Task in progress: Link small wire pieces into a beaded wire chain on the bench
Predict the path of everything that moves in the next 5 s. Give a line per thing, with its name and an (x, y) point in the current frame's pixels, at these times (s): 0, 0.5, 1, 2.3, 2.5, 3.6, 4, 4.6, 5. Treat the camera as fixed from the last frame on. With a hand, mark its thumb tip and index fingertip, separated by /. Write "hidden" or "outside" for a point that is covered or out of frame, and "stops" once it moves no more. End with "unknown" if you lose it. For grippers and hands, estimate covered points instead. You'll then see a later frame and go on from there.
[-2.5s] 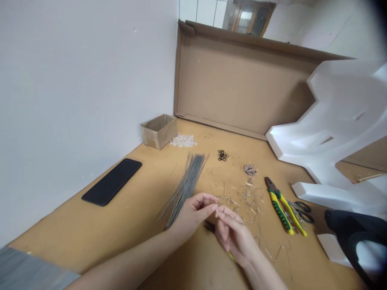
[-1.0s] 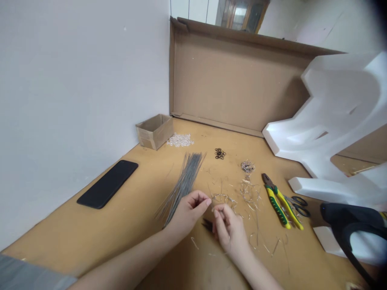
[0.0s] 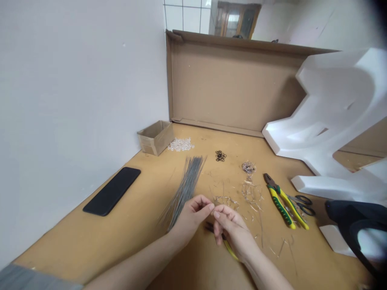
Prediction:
right hand: (216, 210)/(213, 215) (219, 210)/(217, 217) (221, 213)/(221, 219) (220, 211)/(216, 218) (220, 211)/(217, 219) (218, 212)/(218, 220) (220, 211)/(217, 218) stops

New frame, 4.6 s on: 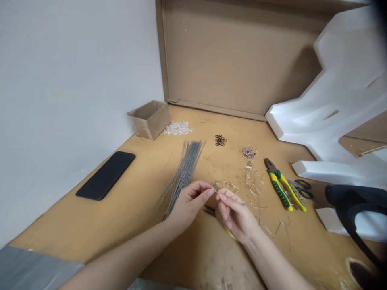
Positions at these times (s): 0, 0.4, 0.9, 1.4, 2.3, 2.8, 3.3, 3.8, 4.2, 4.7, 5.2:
thin beaded wire chain: (216, 193) (216, 196) (217, 196) (216, 201) (220, 186) (216, 187) (218, 190) (216, 198) (214, 193) (216, 191) (215, 195)
left hand: (213, 191)/(213, 193) (213, 194)/(212, 198) (215, 194)/(213, 198) (212, 201)/(213, 203) (211, 191)/(209, 196) (205, 188)/(204, 191) (206, 191)/(207, 194) (212, 197)/(212, 201) (209, 192)/(209, 197) (211, 189)/(213, 191) (211, 195)/(209, 201)
right hand: (221, 194)/(218, 199) (219, 195)/(217, 202) (219, 200)/(218, 205) (219, 203)/(217, 210) (248, 176)/(241, 174) (245, 177)/(237, 175) (262, 188)/(293, 172) (219, 205)/(211, 200) (222, 203)/(213, 194) (224, 201)/(218, 196) (224, 205)/(215, 200)

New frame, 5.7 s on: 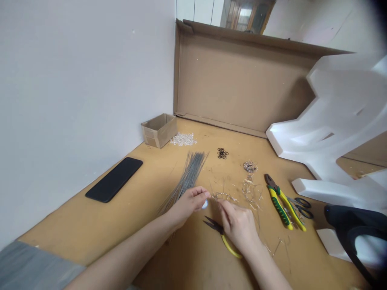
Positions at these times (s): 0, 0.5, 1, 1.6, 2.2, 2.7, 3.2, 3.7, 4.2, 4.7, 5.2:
thin beaded wire chain: (214, 199) (215, 201) (213, 203) (218, 203) (217, 201) (217, 202) (214, 201) (213, 200) (214, 200) (211, 205) (210, 206)
left hand: (212, 193)/(209, 200) (212, 198)/(210, 203) (213, 201)/(209, 207) (215, 203)/(215, 203) (212, 195)/(208, 199) (213, 198)/(213, 202) (204, 201)/(204, 205) (206, 200)/(205, 204) (203, 185)/(218, 190) (201, 183)/(224, 192) (203, 186)/(227, 196)

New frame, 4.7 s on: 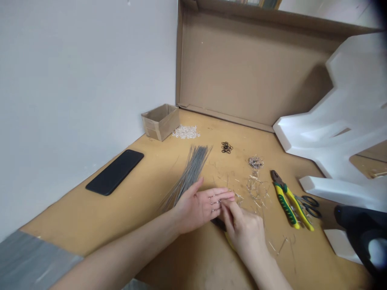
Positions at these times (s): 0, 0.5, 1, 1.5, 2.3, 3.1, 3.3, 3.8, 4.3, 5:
thin beaded wire chain: (215, 202) (213, 203) (213, 203) (215, 205) (222, 202) (218, 192) (217, 190) (216, 210) (222, 196) (219, 201)
left hand: (204, 179)/(230, 190) (206, 183)/(232, 194) (208, 184)/(232, 194) (209, 185)/(234, 195) (221, 201)/(218, 203) (214, 189)/(209, 191) (209, 186)/(205, 187) (214, 215)/(211, 211) (213, 197)/(211, 196) (222, 201)/(216, 209)
right hand: (228, 206)/(223, 208) (223, 209)/(218, 209) (224, 209)/(218, 209) (223, 210)/(218, 211) (225, 206)/(222, 205) (234, 207)/(242, 191) (256, 198)/(282, 181) (225, 198)/(216, 193) (241, 193)/(235, 190) (230, 198)/(222, 193)

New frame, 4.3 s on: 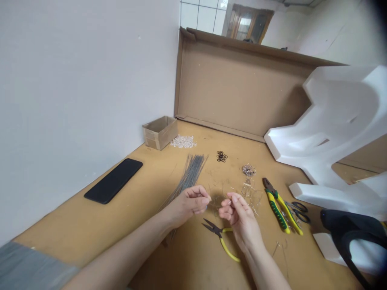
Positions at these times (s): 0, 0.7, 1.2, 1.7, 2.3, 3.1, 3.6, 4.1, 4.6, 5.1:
thin beaded wire chain: (216, 200) (214, 206) (216, 209) (213, 211) (219, 209) (210, 202) stops
left hand: (208, 200)/(206, 201) (216, 206)/(211, 213) (213, 202)/(212, 210) (216, 212)/(214, 221) (218, 209)/(218, 214) (195, 181)/(217, 184) (195, 182)/(218, 186) unknown
right hand: (233, 197)/(228, 195) (224, 202)/(216, 198) (234, 198)/(233, 188) (219, 215)/(218, 196) (224, 212)/(219, 209) (220, 212)/(215, 208) (219, 213)/(214, 213) stops

